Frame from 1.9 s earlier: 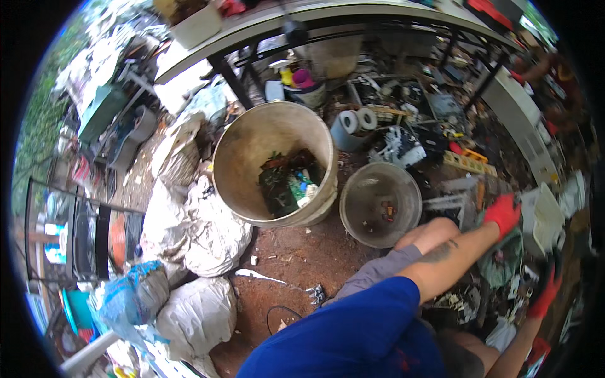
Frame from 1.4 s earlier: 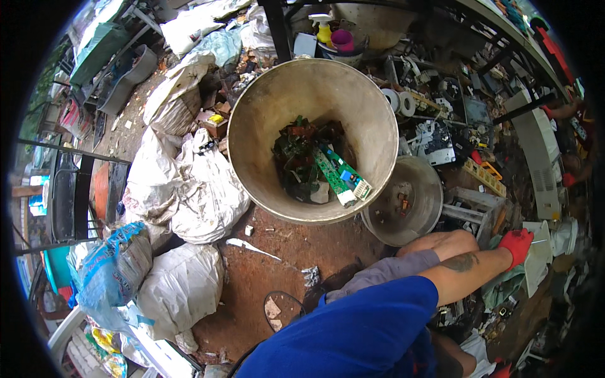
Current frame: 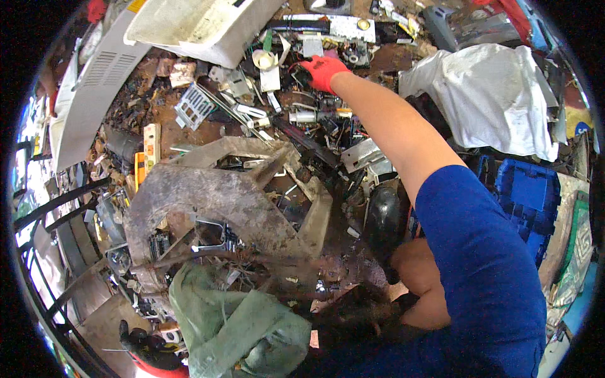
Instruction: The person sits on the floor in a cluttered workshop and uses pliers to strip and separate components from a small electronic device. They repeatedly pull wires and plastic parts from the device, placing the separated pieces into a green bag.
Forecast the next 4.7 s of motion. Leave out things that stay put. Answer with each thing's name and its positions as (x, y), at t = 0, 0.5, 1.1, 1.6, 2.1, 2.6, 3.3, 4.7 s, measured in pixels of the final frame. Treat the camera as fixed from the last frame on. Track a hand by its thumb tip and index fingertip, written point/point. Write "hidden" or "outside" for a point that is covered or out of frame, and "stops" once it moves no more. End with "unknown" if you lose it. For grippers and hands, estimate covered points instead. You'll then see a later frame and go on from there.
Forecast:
small flat white plate: hidden hidden hidden hidden (344, 86) (337, 86) (320, 160) hidden
left hand: (140, 340)/(126, 326) (135, 331)/(122, 316) (134, 335)/(124, 322) (133, 330)/(124, 319) (132, 327)/(125, 316) (131, 330)/(125, 319) (135, 333)/(134, 320) (138, 327)/(133, 312)
right hand: (312, 81)/(303, 65) (313, 76)/(298, 67) (349, 82)/(343, 75) (315, 93)/(326, 74) (369, 92)/(366, 77) (341, 89)/(353, 80) (362, 154)/(347, 145) (340, 73)/(349, 61)

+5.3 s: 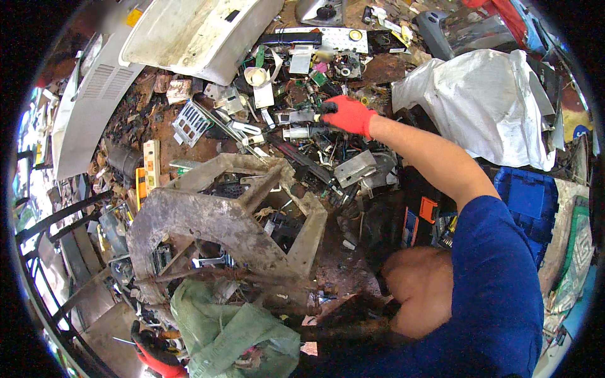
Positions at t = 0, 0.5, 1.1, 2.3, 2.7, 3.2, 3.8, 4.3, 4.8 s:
yellow and black screwdriver: (153, 348) (160, 341) hidden hidden hidden outside outside hidden hidden
metal-backed circuit module with white ribbon cable: (302, 116) (290, 174) outside outside outside outside outside outside (308, 370)
left hand: (146, 332)/(138, 319) (139, 331)/(137, 320) outside outside/(231, 363) outside outside outside (145, 278)/(132, 263) (165, 269)/(143, 257)
right hand: (327, 117)/(327, 109) (342, 180)/(328, 170) outside outside outside outside outside outside outside/(339, 361)

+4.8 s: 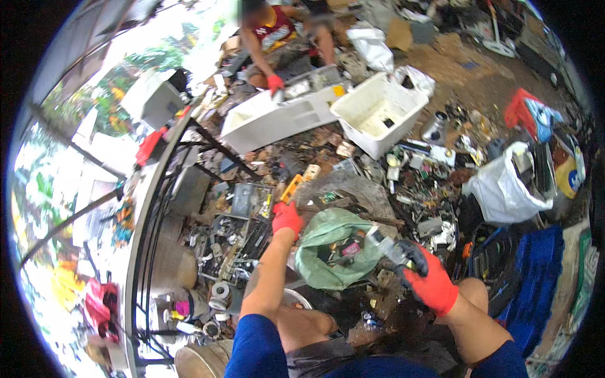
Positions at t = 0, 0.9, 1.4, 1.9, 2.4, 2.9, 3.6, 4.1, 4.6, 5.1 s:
metal-backed circuit module with white ribbon cable: (389, 247) (315, 306) (293, 292) (311, 290) (336, 294) (331, 310) (338, 327) (337, 328) (322, 314) (368, 329)
orange-handled snips: hidden (472, 318) (472, 318) (472, 318) (490, 319) (508, 319) (403, 332) (385, 317) (398, 327) (404, 328)
left hand: (301, 216)/(290, 203) (310, 303)/(319, 289) (294, 294)/(296, 276) (310, 299)/(315, 283) (336, 300)/(341, 285) (329, 313)/(342, 295) (329, 314)/(349, 307) (328, 320)/(341, 308) (328, 319)/(324, 304) (358, 346)/(370, 341)
right hand: (402, 273)/(406, 247) (336, 337)/(341, 305) (512, 273)/(513, 265) (448, 329)/(455, 319) (466, 311)/(475, 298) (497, 324)/(515, 308) (438, 357)/(441, 340) (401, 336)/(407, 303) (396, 344)/(390, 330) (393, 344)/(385, 333)

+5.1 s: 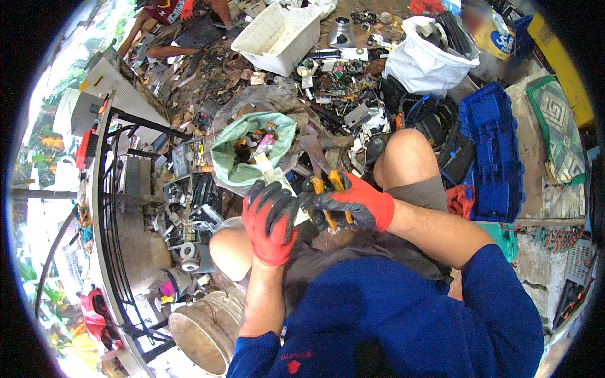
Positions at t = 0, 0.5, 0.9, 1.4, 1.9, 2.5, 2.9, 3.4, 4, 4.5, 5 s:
metal-backed circuit module with white ribbon cable: (287, 194) (297, 178) (290, 207) (257, 212) (253, 211) (213, 220) (185, 211) (187, 209) (188, 201) (198, 199) (191, 205)
orange-handled snips: (325, 180) (331, 175) (311, 193) (301, 114) (283, 100) (290, 99) stops
left hand: (292, 220)/(294, 205) (275, 200)/(256, 177) (273, 196)/(286, 184) (237, 206)/(260, 182) (236, 208)/(258, 185) (195, 228)/(208, 210) (175, 211)/(179, 191) (180, 207)/(187, 196) (176, 199)/(190, 188) (181, 199)/(195, 186) (176, 208)/(185, 191)
right hand: (321, 201)/(310, 194) (325, 202)/(327, 168) (317, 212)/(317, 180) (308, 130)/(313, 101) (290, 108)/(283, 94) (319, 83)/(312, 64) (444, 132)/(443, 124) (441, 146)/(440, 139) (436, 149)/(434, 141) (443, 105)/(441, 93) (431, 91)/(427, 77)

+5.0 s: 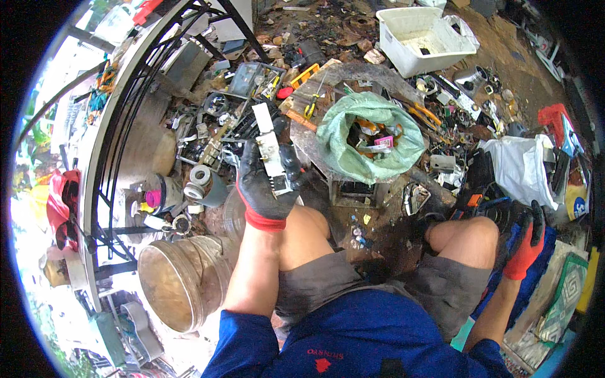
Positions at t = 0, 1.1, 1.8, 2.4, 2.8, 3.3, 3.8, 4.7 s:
yellow and black screwdriver: (311, 106) (311, 106) (306, 101) (313, 55) (396, 194) (379, 209) (370, 208) (378, 209)
metal-backed circuit module with white ribbon cable: (271, 156) (264, 154) (259, 154) (267, 146) (293, 143) (307, 144) (312, 148) (330, 156)
left hand: (246, 145)/(276, 134) (243, 147)/(265, 135) (239, 147)/(254, 136) (253, 140)/(277, 137) (282, 134)/(305, 123) (293, 131)/(322, 128) (299, 137)/(332, 135) (325, 156)/(336, 152)
right hand: (532, 220)/(536, 207) (492, 194)/(496, 172) (320, 121)/(308, 107) (332, 90)/(329, 72) (407, 217)/(403, 185) (390, 230)/(390, 196) (384, 224)/(380, 198) (392, 210)/(382, 217)

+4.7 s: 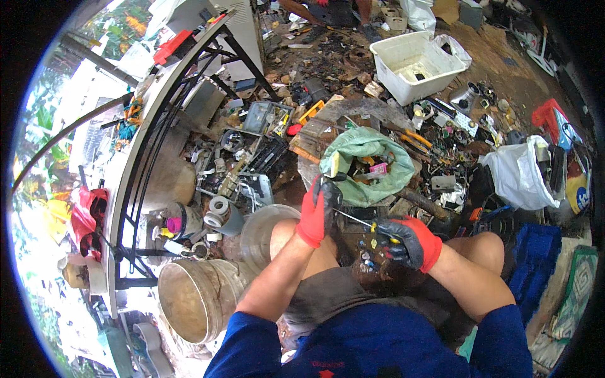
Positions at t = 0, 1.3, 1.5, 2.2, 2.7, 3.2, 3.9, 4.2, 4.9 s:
yellow and black screwdriver: (372, 227) (378, 217) (376, 219) (372, 218) (371, 216) (369, 216) (367, 216) (371, 214) (365, 209)
metal-backed circuit module with white ribbon cable: (330, 184) (337, 182) (331, 182) (332, 183) (340, 187) (343, 187) (347, 185) (351, 184) (349, 180)
left hand: (325, 185)/(336, 180) (334, 188)/(337, 178) (332, 187)/(334, 176) (330, 191)/(333, 178) (341, 193)/(343, 180) (345, 196)/(349, 184) (348, 194)/(352, 182) (352, 192)/(357, 181) (347, 186)/(357, 180)
right hand: (385, 226)/(376, 233) (384, 226)/(384, 213) (384, 230)/(387, 212) (379, 231)/(380, 207) (379, 227)/(381, 209) (379, 225)/(383, 208) (377, 227)/(379, 208) (381, 224)/(382, 207) (375, 224)/(378, 214)

